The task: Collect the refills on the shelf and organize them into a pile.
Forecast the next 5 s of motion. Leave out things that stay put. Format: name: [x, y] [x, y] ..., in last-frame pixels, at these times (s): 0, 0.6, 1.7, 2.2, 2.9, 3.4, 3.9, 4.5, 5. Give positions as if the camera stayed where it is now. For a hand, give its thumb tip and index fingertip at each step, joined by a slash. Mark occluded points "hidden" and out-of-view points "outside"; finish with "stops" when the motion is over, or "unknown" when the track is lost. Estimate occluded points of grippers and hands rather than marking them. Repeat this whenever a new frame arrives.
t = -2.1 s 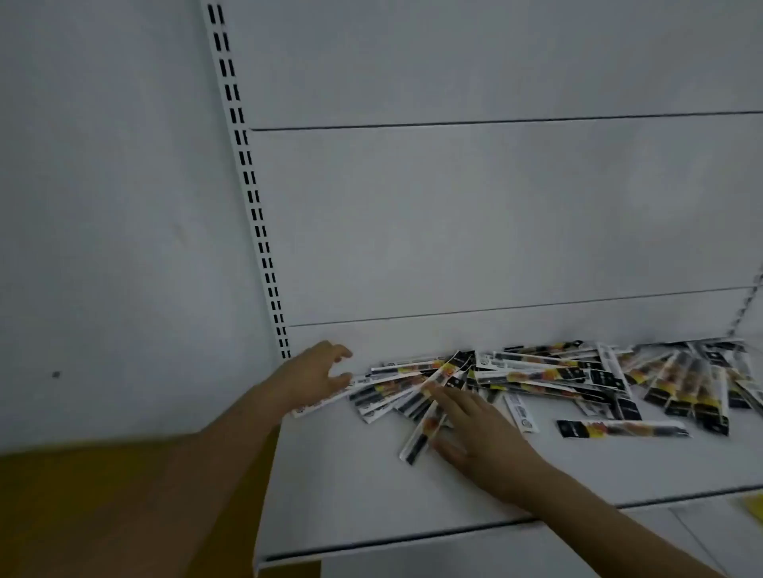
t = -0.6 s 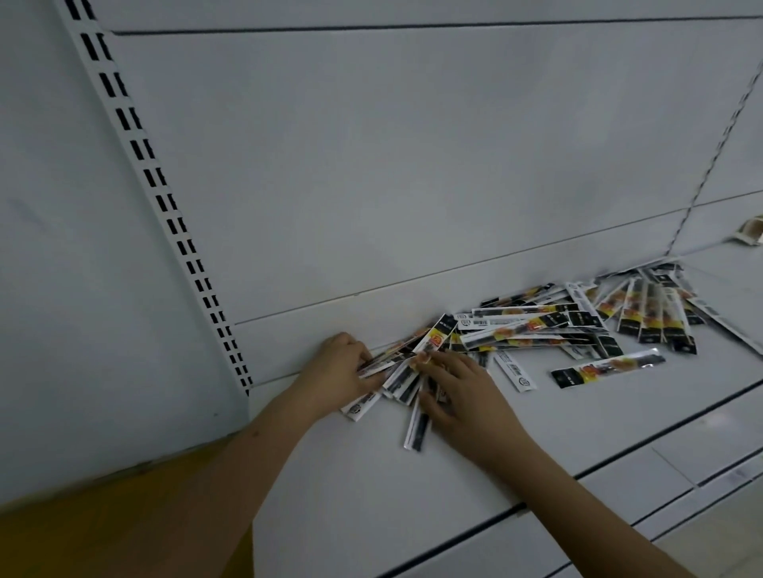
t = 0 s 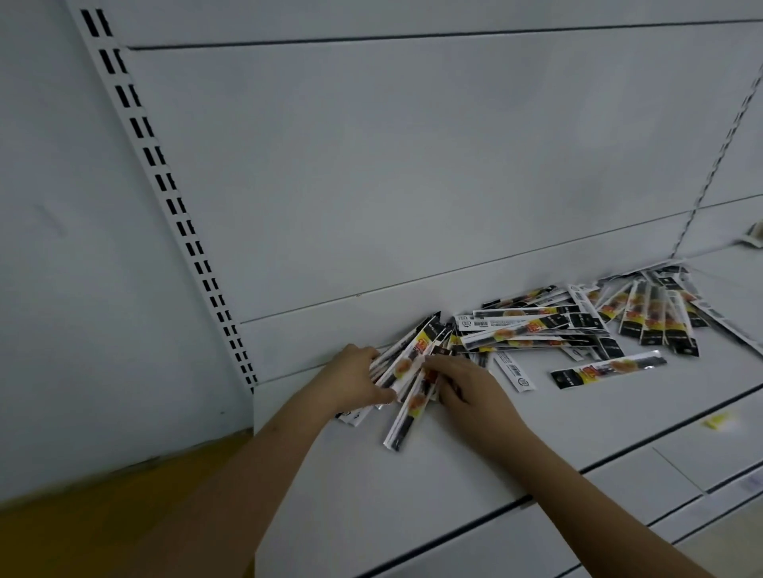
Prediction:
pile of packaged pen refills: [536, 331] [536, 331] [536, 331] [536, 331] [536, 331] [520, 338] [505, 340] [491, 350] [495, 353]
handful of packaged pen refills: [399, 355] [387, 354] [325, 362] [377, 348] [432, 369] [442, 357] [440, 359] [436, 360] hidden
left hand: [395, 395]/[380, 360] [380, 389]/[365, 384] [361, 383]/[360, 388] [393, 376]/[389, 380] [454, 424]/[408, 353] [465, 395]/[426, 336] [458, 391]/[421, 336] [479, 393]/[438, 336] [506, 364]/[464, 326]
right hand: [447, 381]/[422, 362] [445, 381]/[420, 364] [435, 387]/[418, 368] [425, 377]/[419, 357] [430, 345]/[441, 348] [506, 360]/[504, 298] [527, 317]/[504, 307] [531, 336]/[523, 319] [556, 335]/[557, 292]

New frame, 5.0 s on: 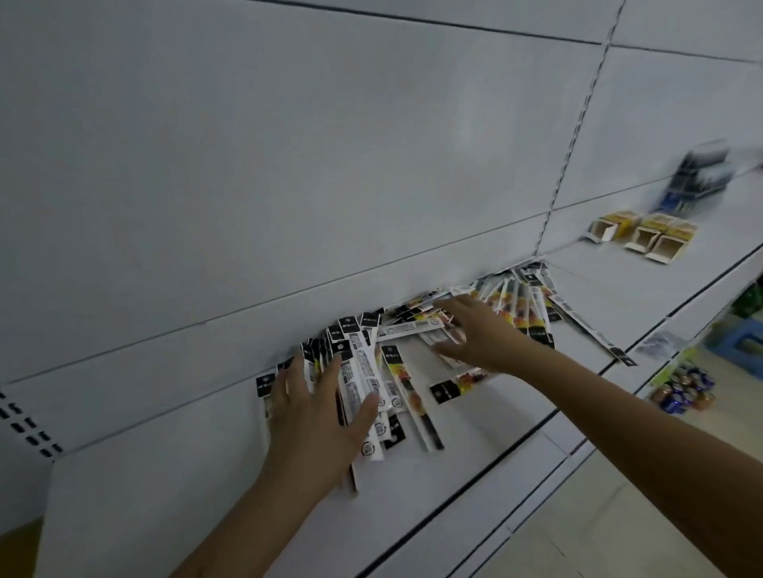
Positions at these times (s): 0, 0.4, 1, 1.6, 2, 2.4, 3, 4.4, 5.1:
pile of packaged pen refills: [370, 375] [398, 369] [394, 371] [383, 382] [383, 382] [383, 382] [383, 382] [376, 374] [376, 377]
handful of packaged pen refills: hidden [419, 314] [429, 295] [476, 215] [452, 287] [431, 298] [463, 382] hidden hidden
handful of packaged pen refills: hidden hidden hidden hidden hidden hidden hidden [473, 299] [475, 276]
left hand: [374, 394]/[336, 349] [418, 368]/[351, 333] [416, 370]/[353, 333] [410, 373]/[348, 336] [411, 373]/[349, 336] [413, 373]/[350, 336] [419, 369]/[369, 338] [496, 369]/[474, 336] [490, 347]/[474, 326]
right hand: [433, 346]/[433, 300] [420, 329]/[407, 298] [443, 294]/[417, 285] [472, 222]/[454, 220] [442, 299]/[445, 286] [427, 320]/[422, 303] [516, 408]/[477, 386] [474, 308]/[454, 294] [469, 286]/[464, 271]

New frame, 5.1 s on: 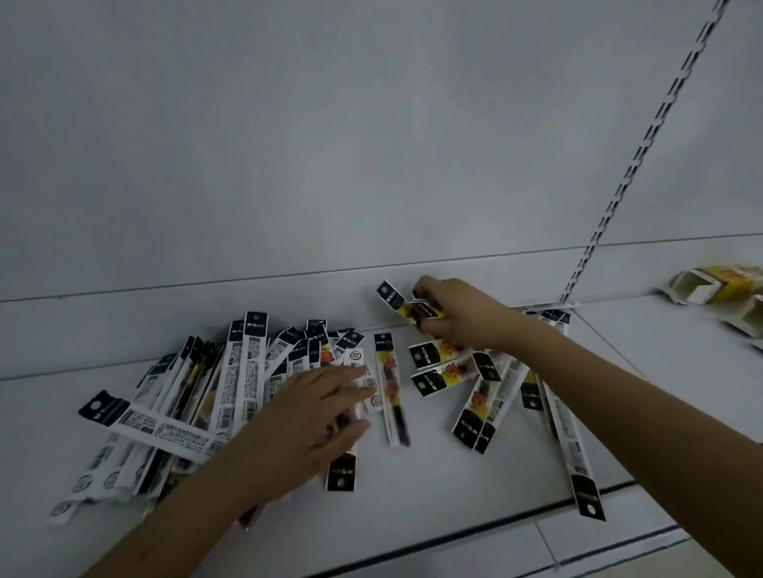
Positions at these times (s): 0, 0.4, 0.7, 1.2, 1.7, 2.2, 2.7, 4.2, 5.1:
pile of packaged pen refills: [238, 405] [238, 405] [238, 405] [238, 405] [238, 405] [238, 405] [238, 405] [275, 407] [287, 408]
handful of packaged pen refills: [429, 312] [428, 298] [431, 285] [521, 245] [491, 331] [491, 312] [556, 326] [507, 262] [379, 382]
left hand: [366, 419]/[380, 381] [490, 430]/[448, 360] [558, 458]/[489, 395] [452, 391]/[451, 369] [466, 408]/[461, 370] [500, 436]/[495, 377] [495, 409]/[486, 357] [343, 370]/[384, 355] [286, 377]/[325, 319]
right hand: [417, 323]/[417, 302] [425, 297]/[417, 269] [430, 278]/[424, 248] [513, 215]/[497, 202] [484, 353]/[468, 335] [485, 312]/[476, 298] [567, 330]/[559, 328] [502, 279]/[514, 289] [403, 354]/[413, 344]

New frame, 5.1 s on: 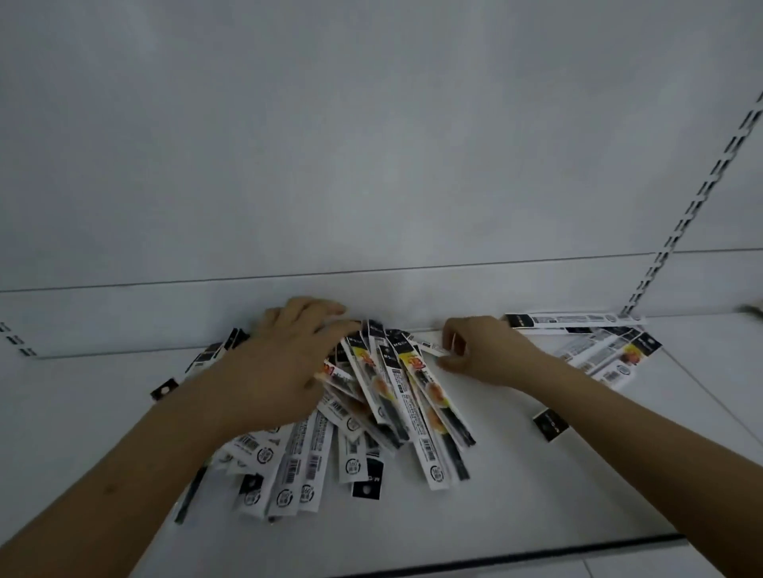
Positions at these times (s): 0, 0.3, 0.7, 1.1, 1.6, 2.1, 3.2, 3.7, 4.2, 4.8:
pile of packaged pen refills: [316, 405] [311, 403] [311, 403] [311, 403] [311, 403] [311, 403] [311, 403] [311, 403] [311, 403] [336, 408]
left hand: [316, 375]/[358, 319] [444, 382]/[459, 349] [479, 394]/[485, 379] [472, 367]/[477, 342] [366, 352]/[377, 315] [326, 389]/[310, 364] [423, 407]/[416, 387] [422, 405]/[423, 381] [401, 386]/[407, 360] [258, 390]/[208, 366]
right hand: [437, 360]/[449, 350] [451, 350]/[456, 368] [563, 331]/[554, 315] [560, 331]/[554, 327] [475, 329]/[461, 324] [403, 255]/[425, 283] [539, 361]/[530, 342] [548, 403]/[566, 387] [524, 334]/[518, 327] [448, 359]/[468, 354]

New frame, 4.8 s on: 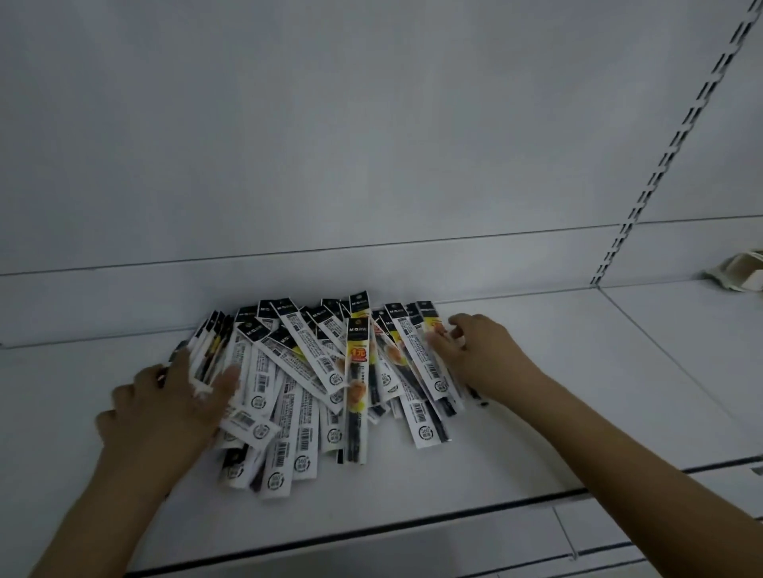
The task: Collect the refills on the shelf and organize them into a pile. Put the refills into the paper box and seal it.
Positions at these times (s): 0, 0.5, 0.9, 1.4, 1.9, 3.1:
pile of packaged pen refills: [316, 381] [303, 383] [301, 386] [265, 379] [265, 379] hidden
bunch of packaged pen refills: [435, 352] [417, 347] [426, 342] [493, 267] [443, 305] outside
left hand: [238, 368]/[186, 348] [255, 357]/[214, 318] [266, 359]/[238, 319] [357, 354]/[360, 317] [474, 320]/[442, 305] outside
right hand: [426, 331]/[446, 327] [397, 350]/[423, 346] [397, 350]/[417, 347] [451, 289]/[467, 285] [438, 355]/[453, 340] outside

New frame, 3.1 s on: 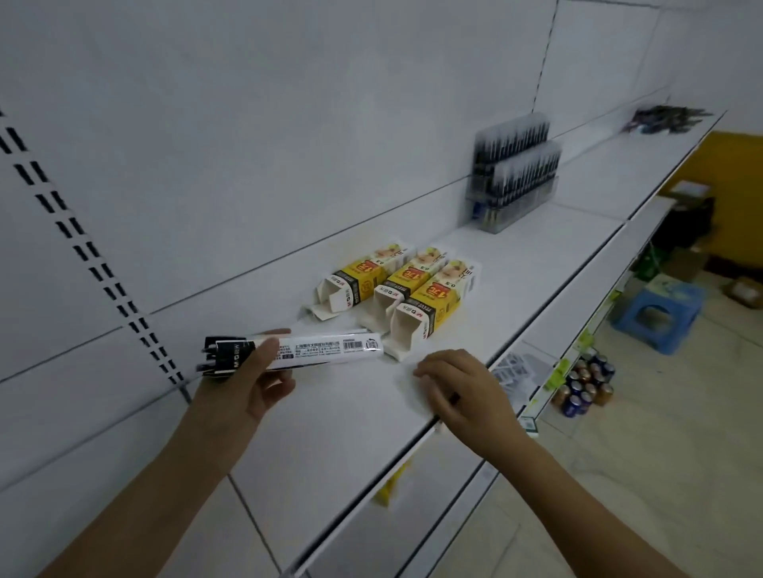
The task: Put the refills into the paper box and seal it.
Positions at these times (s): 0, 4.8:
bunch of packaged pen refills: [292, 350] [321, 284]
yellow paper box: [432, 304] [414, 301]
left hand: [274, 345]/[291, 341] [317, 292]/[307, 281]
right hand: [429, 378]/[416, 370] [389, 312]/[393, 273]

